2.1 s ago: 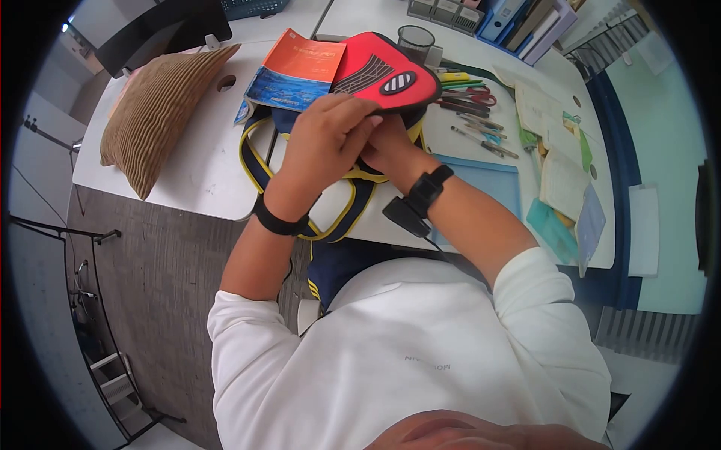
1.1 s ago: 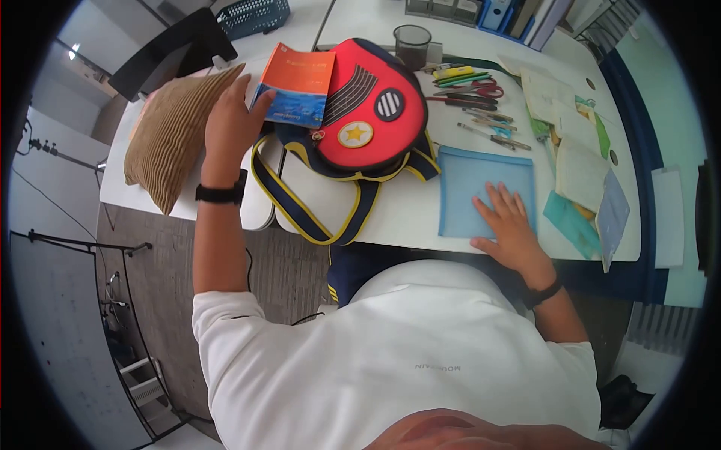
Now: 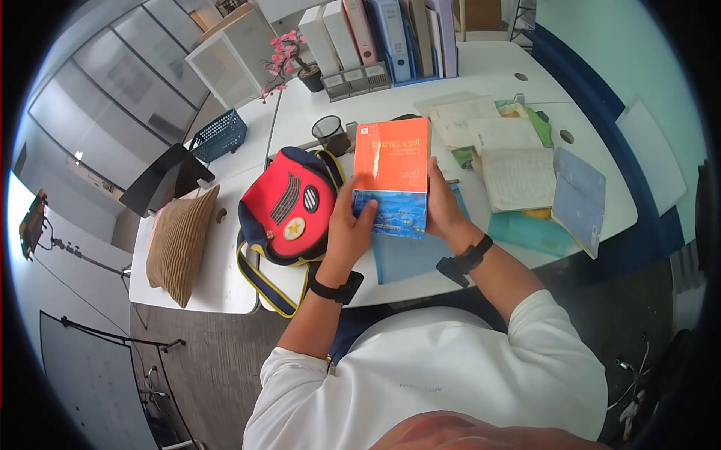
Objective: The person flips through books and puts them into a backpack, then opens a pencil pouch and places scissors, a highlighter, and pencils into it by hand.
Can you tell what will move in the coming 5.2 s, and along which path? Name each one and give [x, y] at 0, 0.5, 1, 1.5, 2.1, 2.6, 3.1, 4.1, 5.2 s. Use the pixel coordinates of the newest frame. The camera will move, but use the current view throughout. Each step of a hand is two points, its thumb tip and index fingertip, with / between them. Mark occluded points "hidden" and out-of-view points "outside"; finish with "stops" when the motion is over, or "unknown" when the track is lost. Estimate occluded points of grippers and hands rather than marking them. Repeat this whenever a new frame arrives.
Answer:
orange and blue paperback book: [391, 177] [409, 172] [400, 187] [387, 190] [389, 182] stops
left hand: [367, 198]/[362, 178] [377, 175]/[384, 157] [378, 196]/[391, 188] [347, 185]/[378, 178] [343, 184]/[371, 171] [338, 182]/[368, 169] [341, 188]/[374, 169] [325, 190]/[370, 167] [336, 190]/[371, 171]
right hand: [433, 156]/[396, 159] [432, 157]/[409, 160] [420, 168]/[399, 169] [422, 166]/[403, 169] [424, 160]/[406, 170] [425, 162]/[405, 171] [432, 160]/[411, 164] stops

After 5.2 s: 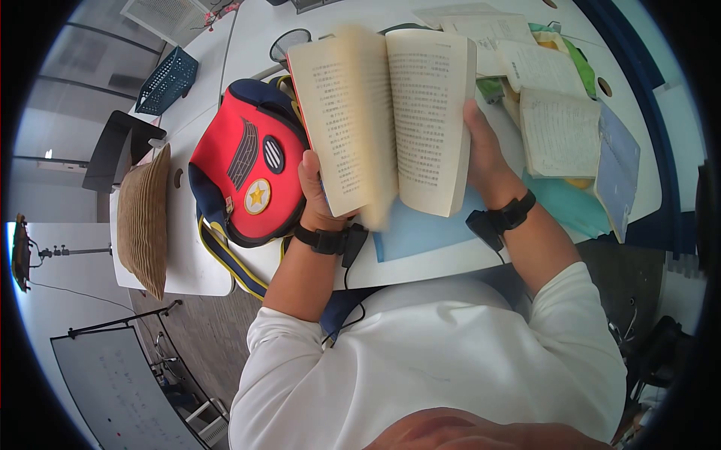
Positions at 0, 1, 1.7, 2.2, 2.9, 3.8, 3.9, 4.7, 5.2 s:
orange and blue paperback book: [385, 124] [385, 122] [383, 116] [383, 117] [382, 122] [382, 119] [383, 121] [377, 121] [367, 111]
left hand: [304, 154]/[361, 107] [300, 158]/[358, 108] [308, 144]/[353, 104] [288, 142]/[345, 103] [291, 164]/[360, 106] [310, 165]/[361, 110] [309, 166]/[362, 112] [306, 167]/[363, 121] [349, 185]/[387, 125]
right hand: [470, 97]/[419, 98] [467, 98]/[416, 98] [471, 83]/[432, 77] [467, 81]/[436, 86] [461, 84]/[429, 86] [463, 83]/[428, 85] [463, 84]/[428, 86] [456, 89]/[421, 86] [406, 173]/[392, 115]

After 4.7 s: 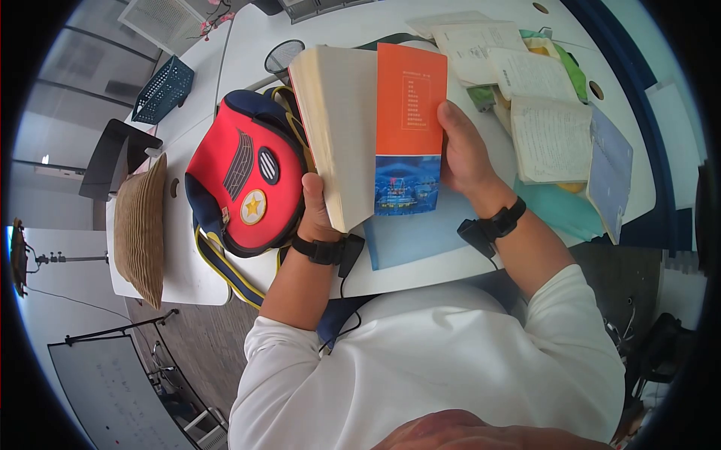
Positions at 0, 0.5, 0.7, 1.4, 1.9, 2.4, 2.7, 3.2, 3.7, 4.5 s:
orange and blue paperback book: [370, 133] [360, 123] [352, 119] [345, 120] [362, 104] [352, 112] [372, 107] [374, 112] [397, 95] [398, 92]
left hand: [300, 179]/[356, 132] [342, 196]/[379, 136] [343, 185]/[366, 132] [322, 179]/[347, 124] [312, 172]/[335, 120] [323, 172]/[342, 122] [356, 175]/[355, 131] [309, 148]/[336, 118] [327, 145]/[337, 111] [321, 185]/[375, 121]
right hand: [446, 100]/[413, 97] [397, 184]/[383, 126] [406, 168]/[388, 125] [415, 132]/[409, 89] [497, 93]/[451, 69] [423, 128]/[408, 93] [445, 134]/[405, 101] [446, 115]/[416, 88] [458, 109]/[422, 91] [466, 102]/[426, 86]

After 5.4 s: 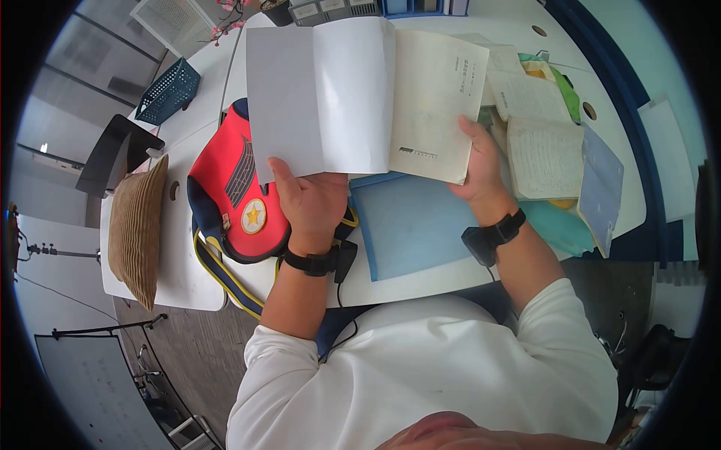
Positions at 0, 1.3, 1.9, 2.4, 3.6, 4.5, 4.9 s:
orange and blue paperback book: [377, 103] [402, 118] [396, 130] [408, 143] [412, 147] [381, 154] [378, 155]
left hand: [267, 156]/[291, 113] [414, 222]/[419, 158] [385, 163]/[348, 111] [409, 198]/[388, 127] [397, 177]/[393, 139] [281, 174]/[360, 133] [285, 174]/[359, 130]
right hand: [463, 116]/[436, 101] [433, 132]/[411, 121] [435, 139]/[412, 127] [414, 170]/[395, 146] [426, 157]/[399, 144] [435, 136]/[404, 134] [433, 136]/[403, 133]

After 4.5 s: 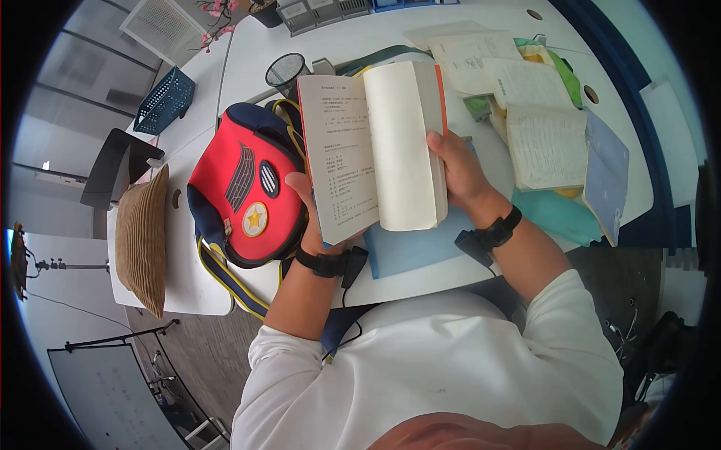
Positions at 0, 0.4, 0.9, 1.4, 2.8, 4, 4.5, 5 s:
left hand: [274, 179]/[353, 131] [277, 180]/[352, 129] [273, 177]/[350, 128] [276, 173]/[351, 128] [282, 171]/[332, 132] [283, 170]/[339, 130] [288, 169]/[342, 131] [290, 169]/[340, 132]

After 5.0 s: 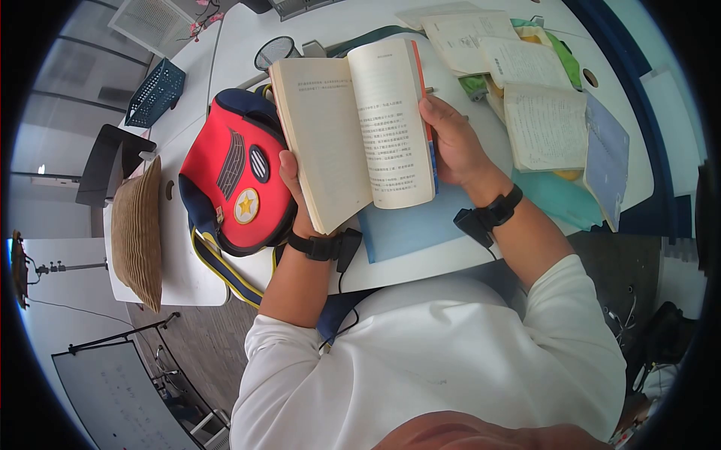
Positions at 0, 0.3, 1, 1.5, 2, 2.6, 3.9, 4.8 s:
orange and blue paperback book: [357, 133] [357, 133] [357, 133] [358, 134] [355, 128] [343, 134] [397, 132] [363, 144]
left hand: [279, 151]/[331, 112] [276, 151]/[329, 110] [279, 151]/[332, 112] [277, 151]/[334, 111] [252, 165]/[315, 109] [267, 158]/[325, 113] [416, 177]/[353, 91] [264, 162]/[291, 141]
right hand: [424, 98]/[391, 99] [425, 97]/[391, 100] [424, 97]/[391, 100] [424, 98]/[391, 101] [437, 85]/[408, 84] [395, 131]/[398, 81] [442, 124]/[382, 107] [463, 108]/[389, 106]

